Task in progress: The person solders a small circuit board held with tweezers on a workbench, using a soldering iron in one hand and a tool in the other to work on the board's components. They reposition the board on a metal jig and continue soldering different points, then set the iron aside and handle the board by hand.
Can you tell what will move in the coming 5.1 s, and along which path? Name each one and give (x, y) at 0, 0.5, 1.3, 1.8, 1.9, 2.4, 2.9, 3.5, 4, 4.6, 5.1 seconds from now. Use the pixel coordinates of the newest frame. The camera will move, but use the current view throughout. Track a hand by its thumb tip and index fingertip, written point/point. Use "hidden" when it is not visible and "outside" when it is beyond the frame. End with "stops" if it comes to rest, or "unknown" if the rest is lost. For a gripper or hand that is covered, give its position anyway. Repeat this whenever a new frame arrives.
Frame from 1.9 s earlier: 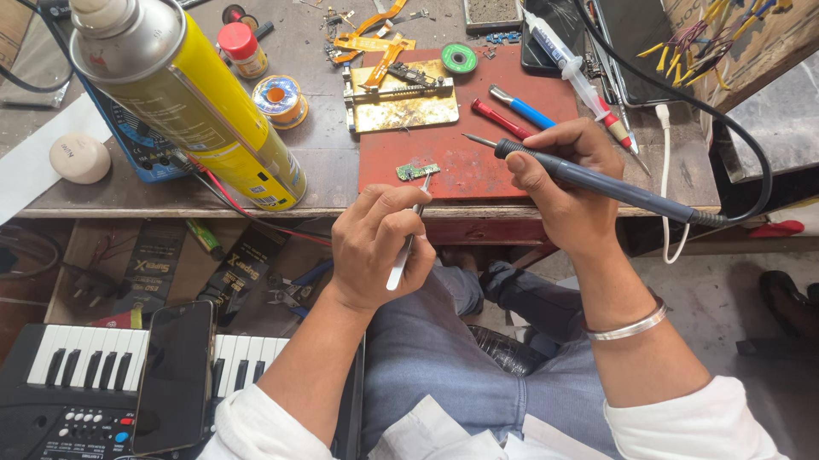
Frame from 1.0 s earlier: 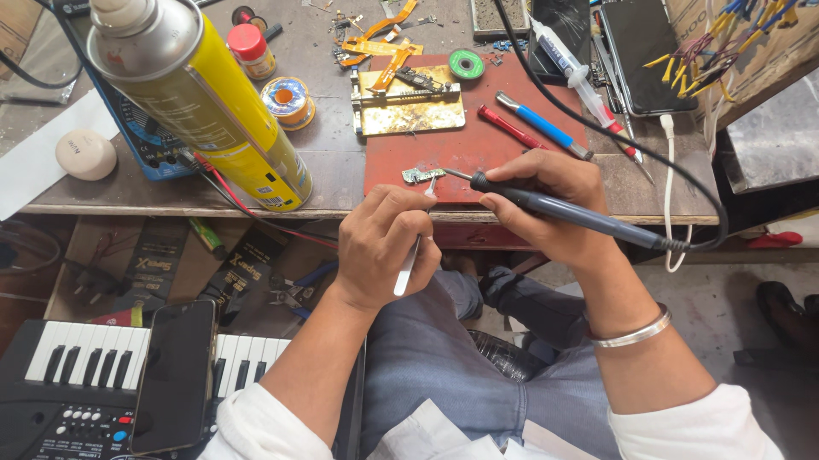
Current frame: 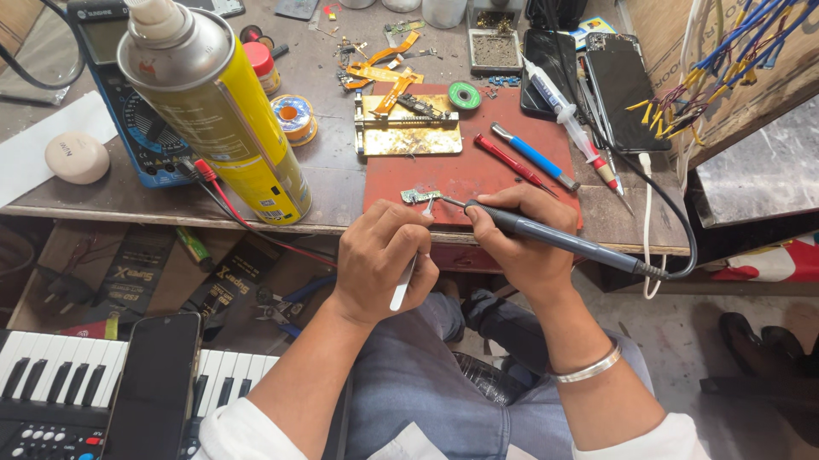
grey soldering iron: (557, 236) (551, 241) (544, 247) (543, 249) (543, 250) (544, 247) (542, 248) (550, 234) (556, 235) (550, 236) (548, 239)

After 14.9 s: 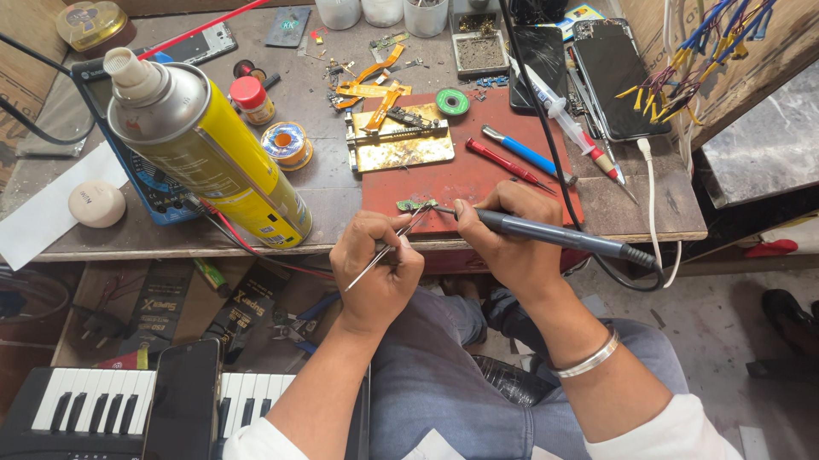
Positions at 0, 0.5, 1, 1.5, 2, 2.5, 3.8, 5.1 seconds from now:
grey soldering iron: (545, 231) (555, 233) (558, 232) (556, 232) (525, 221) (451, 217) (539, 214) (534, 218)
metal tweezers: (385, 248) (384, 249) (384, 250) (374, 257) (377, 223) (370, 219) (432, 263) (430, 260)
left hand: (401, 237)/(391, 236) (401, 238)/(390, 237) (400, 240)/(387, 238) (393, 239)/(380, 234) (395, 208)/(384, 210) (389, 202)/(377, 202) (442, 258)/(449, 251) (438, 256)/(444, 245)
right hand: (460, 204)/(488, 221) (467, 201)/(488, 216) (467, 197)/(485, 212) (466, 196)/(485, 204) (475, 182)/(481, 156) (409, 209)/(436, 157) (492, 174)/(493, 148) (482, 181)/(483, 156)

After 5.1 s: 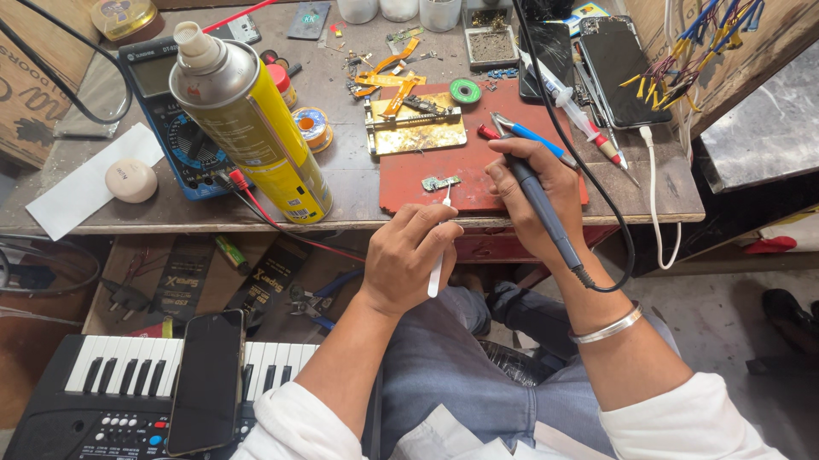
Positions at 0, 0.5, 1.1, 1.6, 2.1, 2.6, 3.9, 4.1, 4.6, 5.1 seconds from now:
grey soldering iron: (540, 204) (578, 162) (560, 146) (556, 144) (555, 153) (553, 162) (549, 150) (549, 149) (550, 146) (548, 157)
right hand: (491, 169)/(493, 145) (497, 164)/(489, 153) (477, 163)/(484, 167) (473, 162)/(482, 168) (474, 162)/(484, 172) (472, 165)/(484, 177) (471, 155)/(482, 173) (471, 154)/(482, 172) (471, 152)/(483, 170) (466, 161)/(482, 177)

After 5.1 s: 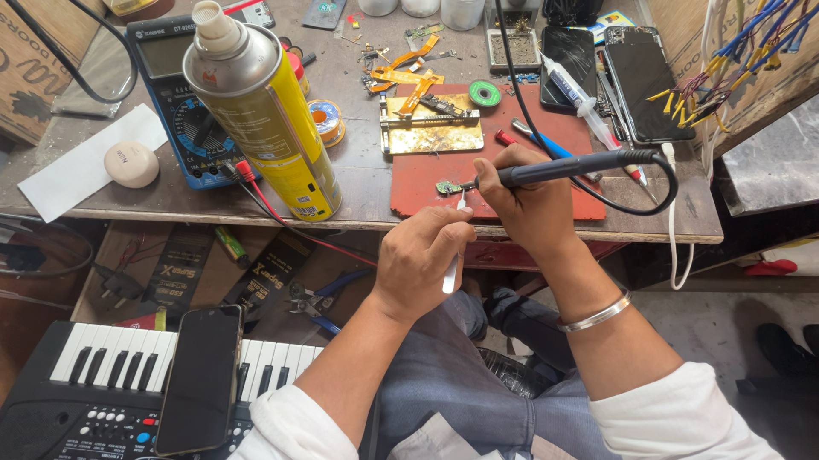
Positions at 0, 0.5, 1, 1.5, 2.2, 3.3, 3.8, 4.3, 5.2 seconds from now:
grey soldering iron: (563, 166) (563, 164) (561, 165) (561, 163) (563, 161) (522, 201) (521, 203) (530, 207) (526, 209)
metal tweezers: (456, 241) (456, 241) (456, 241) (453, 238) (447, 234) (424, 228) (410, 225) stops
left hand: (458, 237)/(465, 230) (458, 236)/(465, 231) (458, 235)/(466, 230) (461, 231)/(464, 227) (458, 226)/(456, 222) (445, 214)/(428, 206) (430, 210)/(412, 195) (422, 208)/(402, 193) (425, 213)/(404, 194)
right hand: (479, 165)/(493, 182) (477, 164)/(492, 181) (477, 163)/(494, 181) (479, 162)/(490, 179) (481, 162)/(491, 178) (479, 170)/(473, 143) (480, 176)/(467, 151) (480, 175)/(469, 151) (473, 183)/(461, 162)

